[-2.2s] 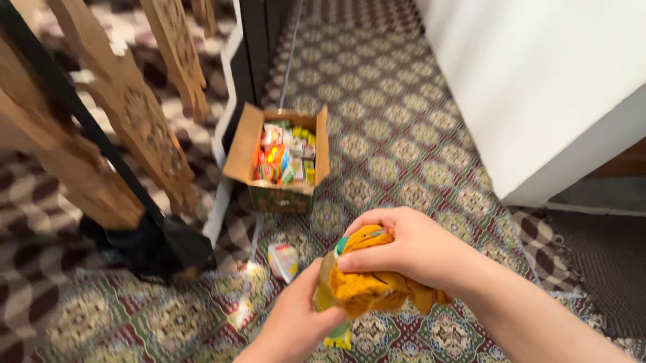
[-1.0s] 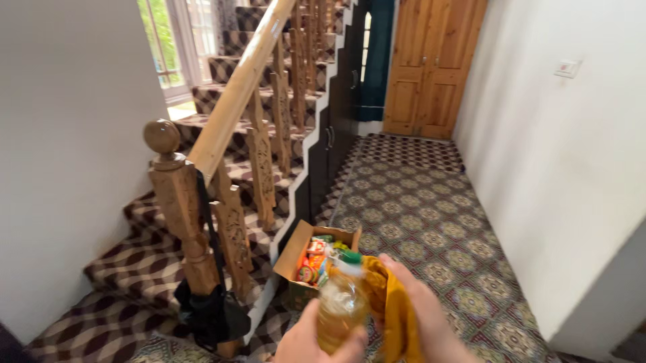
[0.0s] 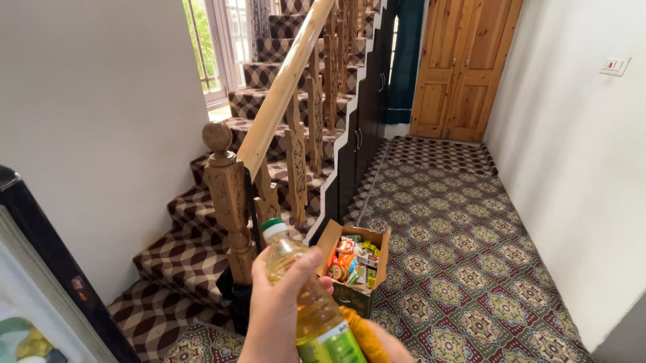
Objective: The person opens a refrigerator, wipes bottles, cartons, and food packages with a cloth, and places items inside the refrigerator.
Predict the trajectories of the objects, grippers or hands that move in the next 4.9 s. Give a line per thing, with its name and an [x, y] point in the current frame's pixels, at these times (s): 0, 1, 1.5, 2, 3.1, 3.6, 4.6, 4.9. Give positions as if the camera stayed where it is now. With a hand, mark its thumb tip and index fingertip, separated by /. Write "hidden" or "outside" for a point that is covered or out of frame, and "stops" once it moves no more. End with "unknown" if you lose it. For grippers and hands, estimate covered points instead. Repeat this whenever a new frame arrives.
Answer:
orange cloth: [365, 338] [337, 277] [352, 228] [325, 250] [396, 286] [330, 314] outside outside
oil bottle with green label: [308, 308] [324, 328] [310, 321] [282, 310] [320, 322] [308, 297] outside outside
left hand: [311, 247]/[293, 248] [351, 343]/[364, 313] [312, 304]/[309, 267] [222, 296]/[260, 313] [223, 266]/[246, 279] [261, 303]/[260, 304] outside outside
right hand: [351, 296]/[342, 294] [320, 272]/[330, 278] [331, 213]/[339, 215] [323, 248]/[332, 235] [338, 270]/[321, 287] [357, 269]/[325, 265] [26, 282]/outside outside

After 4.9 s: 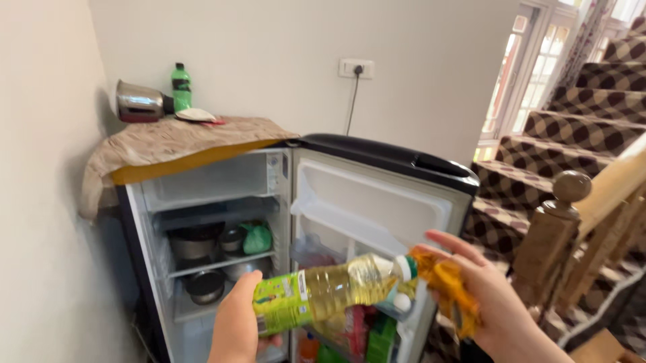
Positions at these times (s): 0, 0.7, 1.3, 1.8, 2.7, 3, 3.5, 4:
orange cloth: [446, 285] [343, 229] [327, 244] [301, 234] [273, 233] [277, 231] [276, 238] [283, 241]
oil bottle with green label: [328, 290] [277, 218] [294, 231] [280, 212] [279, 212] stops
left hand: [255, 269]/[273, 287] [237, 199]/[246, 218] [231, 231]/[223, 237] [210, 219]/[210, 220] [216, 232]/[217, 234] [218, 233]/[220, 235] stops
right hand: [453, 246]/[433, 240] [327, 194]/[313, 216] [327, 227]/[315, 236] [309, 216]/[297, 221] [279, 213]/[291, 227] [277, 210]/[294, 216] [275, 219]/[279, 210] [277, 226]/[286, 211]

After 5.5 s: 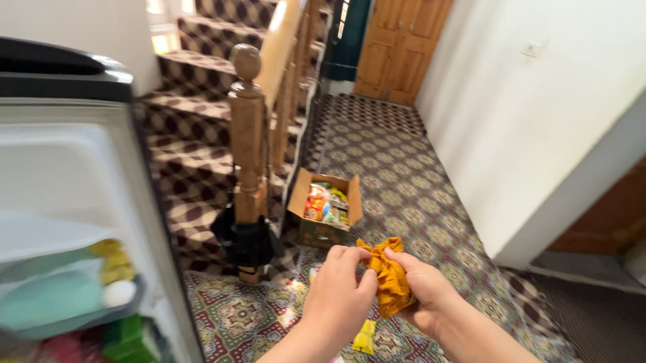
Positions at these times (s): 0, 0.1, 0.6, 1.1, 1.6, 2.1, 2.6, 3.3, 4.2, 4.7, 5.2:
orange cloth: [389, 276] [410, 269] [429, 255] [405, 300] [375, 341] [367, 344] [396, 314] [481, 266] [499, 193] [490, 194] [510, 188]
yellow food pouch: [364, 337] [364, 337] [364, 337] [364, 337] [364, 337] [361, 336] [375, 320] [412, 278] [406, 255] [459, 246] [444, 243]
left hand: [369, 275]/[365, 262] [378, 265]/[371, 255] [358, 259]/[355, 260] [345, 271]/[343, 274] [342, 296]/[340, 298] [336, 313]/[334, 315] [357, 303]/[350, 307] [412, 249]/[409, 252] [410, 218]/[446, 222] [534, 188]/[526, 189] [500, 209]/[514, 199]
right hand: [390, 252]/[376, 259] [412, 248]/[401, 252] [425, 233]/[422, 242] [403, 285]/[401, 285] [374, 326]/[377, 328] [367, 329]/[373, 334] [390, 305]/[391, 301] [467, 250]/[464, 249] [507, 186]/[499, 183] [495, 192]/[473, 187] [514, 192]/[498, 184]

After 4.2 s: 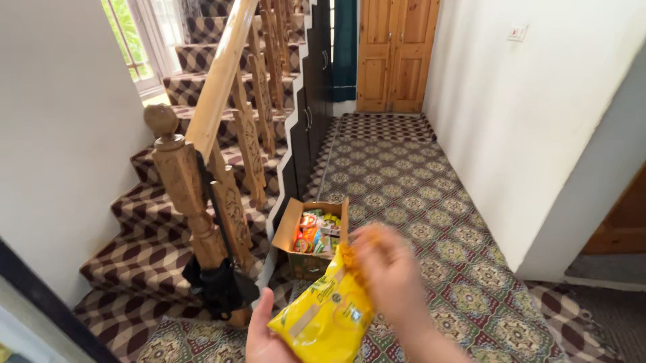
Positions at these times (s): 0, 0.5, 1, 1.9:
orange cloth: [355, 256] [376, 247] [377, 245] [348, 254]
yellow food pouch: [325, 317] [376, 302] [357, 303] [343, 317]
left hand: [268, 295]/[321, 290] [377, 252]/[390, 246] [356, 276]/[383, 258] [320, 261]/[357, 265]
right hand: [359, 249]/[359, 243] [377, 246]/[358, 241] [377, 251]/[366, 240] [355, 263]/[344, 254]

